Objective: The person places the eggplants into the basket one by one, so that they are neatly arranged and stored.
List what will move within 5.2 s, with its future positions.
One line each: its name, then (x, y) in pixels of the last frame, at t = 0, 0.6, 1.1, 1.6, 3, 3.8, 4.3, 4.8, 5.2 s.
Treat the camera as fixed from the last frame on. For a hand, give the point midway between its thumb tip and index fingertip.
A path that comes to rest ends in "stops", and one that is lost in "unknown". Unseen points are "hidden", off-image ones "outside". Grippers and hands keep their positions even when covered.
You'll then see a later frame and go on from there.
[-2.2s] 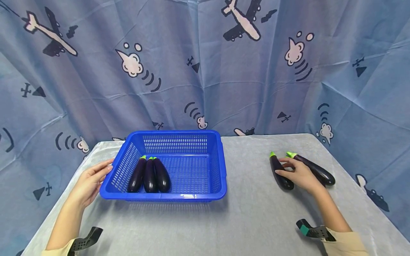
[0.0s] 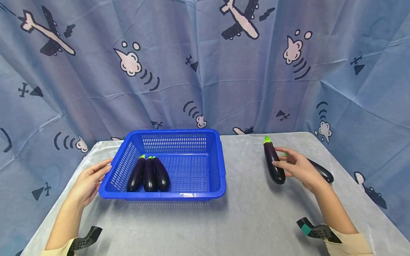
dark purple eggplant with green stem: (274, 162) (269, 161) (266, 161) (259, 158) (233, 151) (216, 149) (204, 148) (197, 149) (191, 150)
right hand: (280, 154) (276, 154) (271, 152) (265, 150) (239, 142) (221, 141) (210, 140) (201, 141) (195, 143)

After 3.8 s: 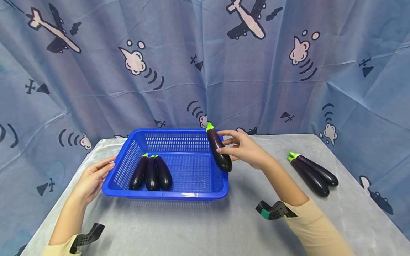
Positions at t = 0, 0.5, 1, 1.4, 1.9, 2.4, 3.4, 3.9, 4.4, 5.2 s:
dark purple eggplant with green stem: (219, 149) (208, 149) (200, 149) (194, 150) (188, 152) (182, 154) (178, 166) (176, 168) (177, 171) (177, 173)
right hand: (224, 141) (213, 141) (204, 141) (198, 143) (191, 145) (185, 147) (181, 160) (180, 163) stops

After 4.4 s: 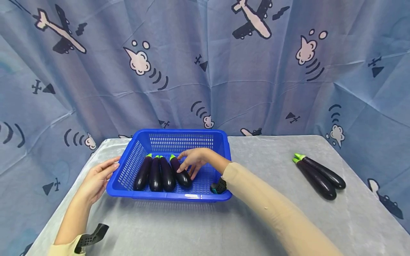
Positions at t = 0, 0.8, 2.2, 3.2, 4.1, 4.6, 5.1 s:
right hand: (185, 165) (184, 165) (192, 150) (206, 149) (235, 157) (254, 162) (281, 159)

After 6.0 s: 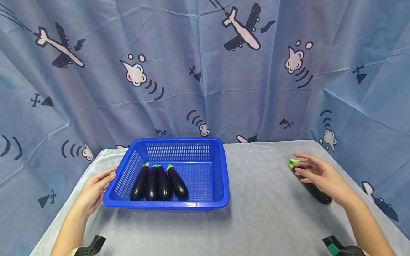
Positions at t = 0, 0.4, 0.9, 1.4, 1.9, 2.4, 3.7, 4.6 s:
dark purple eggplant with green stem: (312, 183) (312, 183) (312, 183) (312, 183) (306, 185) (303, 185) (294, 185) (282, 187)
right hand: (300, 161) (308, 162) (318, 165) (318, 168) (311, 175) (305, 177) (297, 177) (286, 179)

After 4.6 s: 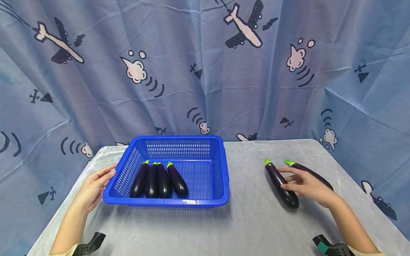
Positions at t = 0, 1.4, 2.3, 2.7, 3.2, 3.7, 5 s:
dark purple eggplant with green stem: (282, 186) (263, 170) (240, 155) (229, 153) (217, 155) (206, 155) (192, 163)
right hand: (286, 178) (267, 162) (245, 147) (233, 145) (221, 147) (210, 148) (194, 155)

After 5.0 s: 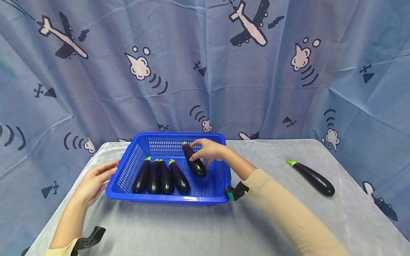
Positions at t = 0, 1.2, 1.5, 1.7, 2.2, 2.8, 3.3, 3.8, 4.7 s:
dark purple eggplant with green stem: (194, 161) (191, 169) (190, 171) stops
right hand: (197, 153) (194, 163) (192, 164) (193, 165) (193, 165) (194, 161) (196, 157) (197, 155) (207, 157)

